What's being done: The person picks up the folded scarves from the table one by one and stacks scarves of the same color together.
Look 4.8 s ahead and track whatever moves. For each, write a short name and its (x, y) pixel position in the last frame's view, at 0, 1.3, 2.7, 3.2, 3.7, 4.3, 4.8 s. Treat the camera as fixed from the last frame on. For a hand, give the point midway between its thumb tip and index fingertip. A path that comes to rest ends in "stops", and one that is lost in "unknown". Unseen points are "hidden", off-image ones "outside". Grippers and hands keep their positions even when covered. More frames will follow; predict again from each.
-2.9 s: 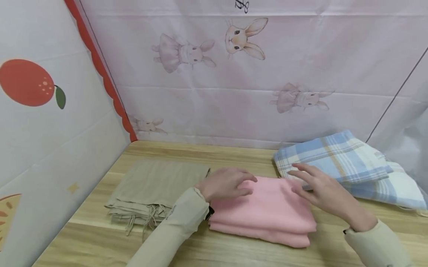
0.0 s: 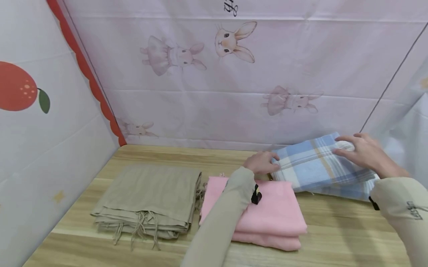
blue plaid folded scarf: (319, 162) (319, 165) (322, 158) (323, 159) (326, 159) (331, 163) (340, 167)
left hand: (277, 163) (282, 165) (288, 154) (289, 153) (291, 153) (296, 155) (302, 157)
right hand: (333, 144) (336, 154) unknown

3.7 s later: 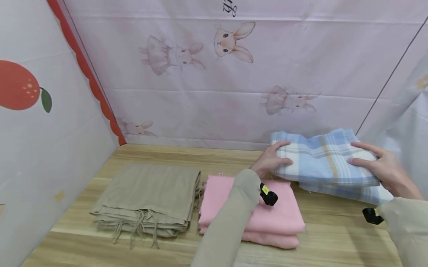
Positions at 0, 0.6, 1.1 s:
blue plaid folded scarf: (323, 158) (329, 162) (337, 165)
left hand: (289, 152) (294, 154) (300, 156)
right hand: (344, 147) (352, 151) (361, 156)

